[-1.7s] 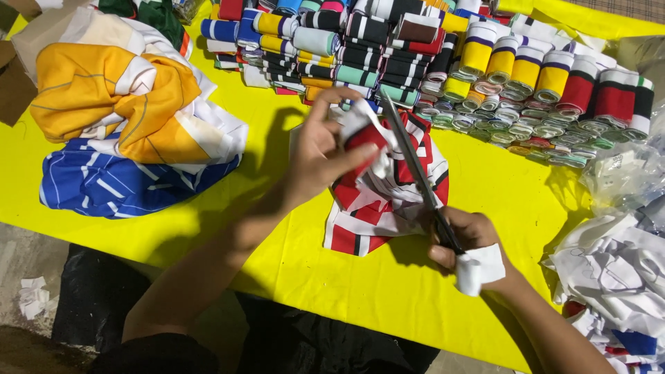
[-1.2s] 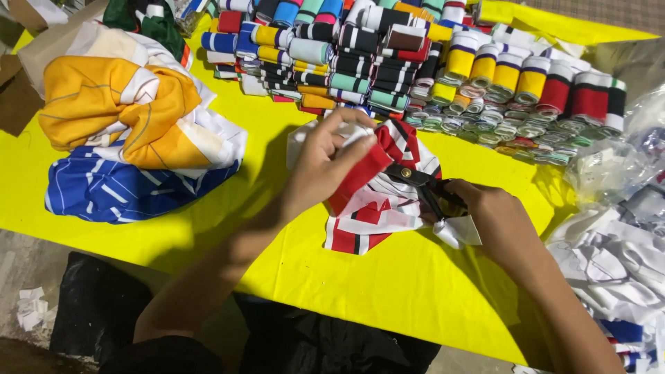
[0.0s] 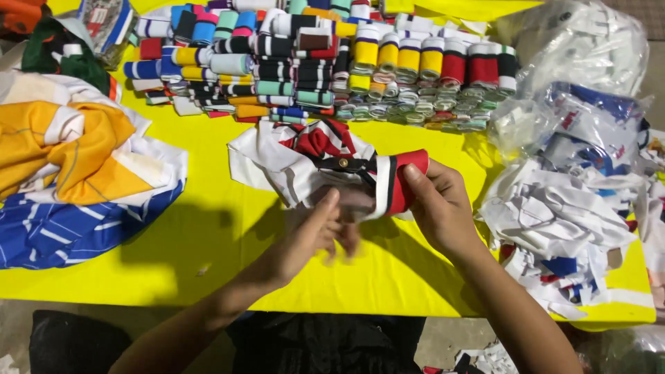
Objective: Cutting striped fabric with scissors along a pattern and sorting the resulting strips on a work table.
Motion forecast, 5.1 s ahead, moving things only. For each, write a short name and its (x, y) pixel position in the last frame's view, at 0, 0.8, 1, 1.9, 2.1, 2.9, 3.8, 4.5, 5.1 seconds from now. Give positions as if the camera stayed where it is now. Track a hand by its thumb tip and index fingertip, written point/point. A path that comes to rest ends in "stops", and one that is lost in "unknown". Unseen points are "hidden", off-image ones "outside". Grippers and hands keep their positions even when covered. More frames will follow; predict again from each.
red, black and white striped fabric strip: (397, 183) (377, 185) (374, 189) (369, 187) (367, 180) (366, 179) (356, 171) (357, 188) (363, 179)
left hand: (328, 183)/(359, 232) (349, 147)/(386, 151) (376, 162)/(392, 169) (354, 149)/(381, 133) (336, 139)/(359, 130) (339, 151)/(360, 133) (322, 141)/(343, 120) (351, 152)/(372, 143) (354, 154)/(376, 130)
right hand: (405, 166)/(392, 187) (367, 165)/(366, 166) (363, 166)/(362, 166) (366, 169)/(367, 168) (369, 165)/(371, 166) (383, 172)/(383, 170) (372, 174)/(374, 172) (360, 172)/(358, 167) (357, 170)/(357, 170)

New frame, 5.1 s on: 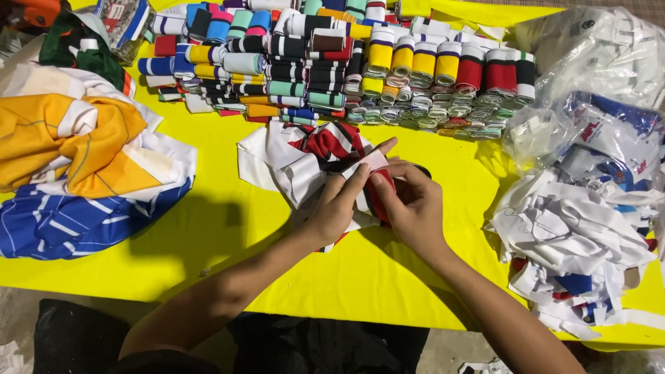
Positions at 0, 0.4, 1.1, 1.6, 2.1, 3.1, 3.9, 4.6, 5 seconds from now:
red, black and white striped fabric strip: (376, 185) (374, 188) (380, 190) (348, 161) (328, 148) (316, 149) (359, 195) (356, 204) (357, 204)
left hand: (371, 158)/(394, 135) (372, 150)/(409, 155) (368, 179)/(380, 200) (319, 112)/(348, 111) (236, 104)/(261, 84) (214, 112)/(237, 89) (374, 115)/(393, 139) (369, 151)/(370, 148) (366, 150)/(372, 146)
right hand: (371, 175)/(370, 175) (380, 169)/(381, 169) (377, 168)/(381, 172) (360, 200)/(369, 202) (398, 173)/(401, 187) (410, 180)/(413, 182) (359, 255)/(373, 263) (386, 152)/(385, 151) (383, 153)/(381, 151)

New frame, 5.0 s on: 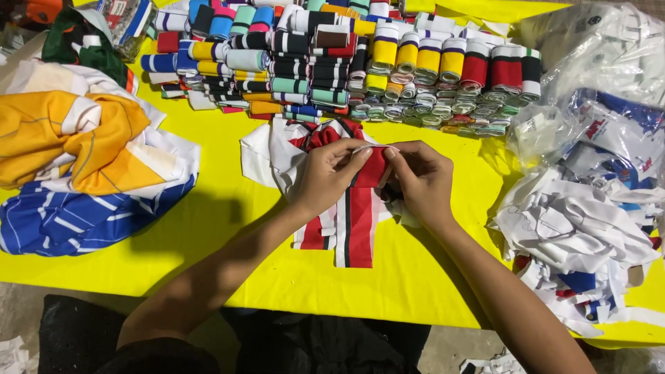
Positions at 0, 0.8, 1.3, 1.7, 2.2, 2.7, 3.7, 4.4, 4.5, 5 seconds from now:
left hand: (369, 148)/(375, 144) (373, 154)/(373, 145) (358, 151)/(368, 148) (364, 159)/(370, 136) (373, 161)/(375, 145) (361, 148)/(371, 150) (349, 151)/(368, 149) (370, 158)/(364, 180) (374, 157)/(377, 162) (367, 150)/(367, 160)
right hand: (386, 151)/(384, 149) (392, 153)/(389, 146) (383, 163)/(379, 157) (383, 161)/(394, 136) (384, 157)/(380, 154) (384, 158)/(379, 154) (386, 171)/(374, 157) (404, 145)/(398, 141) (402, 142)/(396, 139) (385, 155)/(394, 127)

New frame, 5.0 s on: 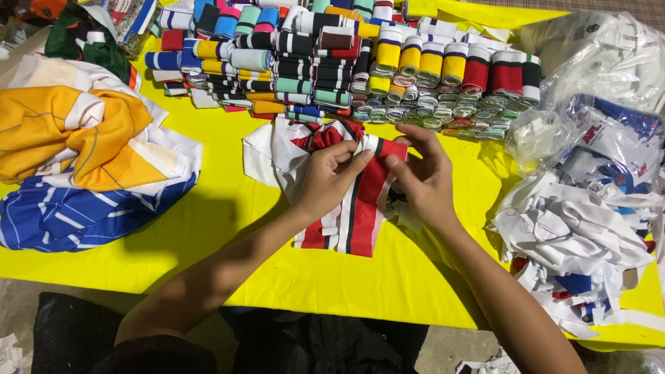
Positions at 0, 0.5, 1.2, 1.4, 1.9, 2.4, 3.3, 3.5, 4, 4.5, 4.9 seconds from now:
red, black and white striped fabric strip: (366, 195) (365, 190) (353, 174) (351, 185) (359, 197) (363, 206) stops
left hand: (370, 151)/(370, 161) (369, 145)/(373, 143) (352, 130)/(332, 115) (346, 125)/(323, 107) (364, 129)/(342, 103) (382, 141)/(370, 119) (371, 147)/(370, 137) (370, 153)/(362, 130) (366, 152)/(364, 126) (365, 152)/(359, 160) (364, 154)/(361, 164)
right hand: (387, 156)/(397, 129) (402, 148)/(418, 120) (362, 216)/(367, 223) (368, 237)/(369, 244) (378, 256)/(384, 252) (386, 147)/(383, 144) (387, 148)/(379, 152) (396, 144)/(386, 144) (388, 150)/(382, 147) (383, 155)/(372, 151) (382, 157)/(377, 156)

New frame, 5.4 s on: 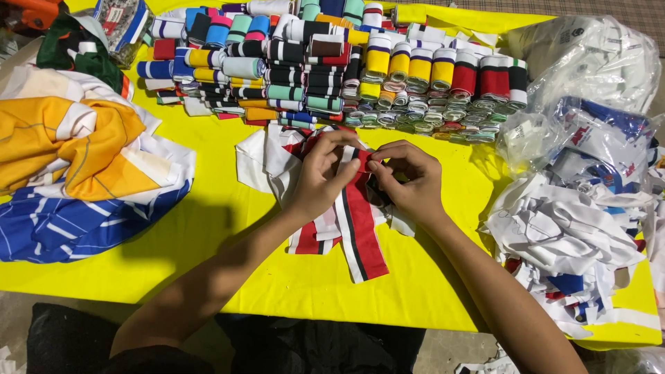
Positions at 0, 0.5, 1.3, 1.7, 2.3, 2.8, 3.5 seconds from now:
left hand: (356, 162)/(357, 140) (360, 158)/(356, 134) (355, 165)/(361, 152) (352, 159)/(362, 154) (355, 159)/(365, 147) (362, 166)/(355, 136) (362, 166)/(356, 137)

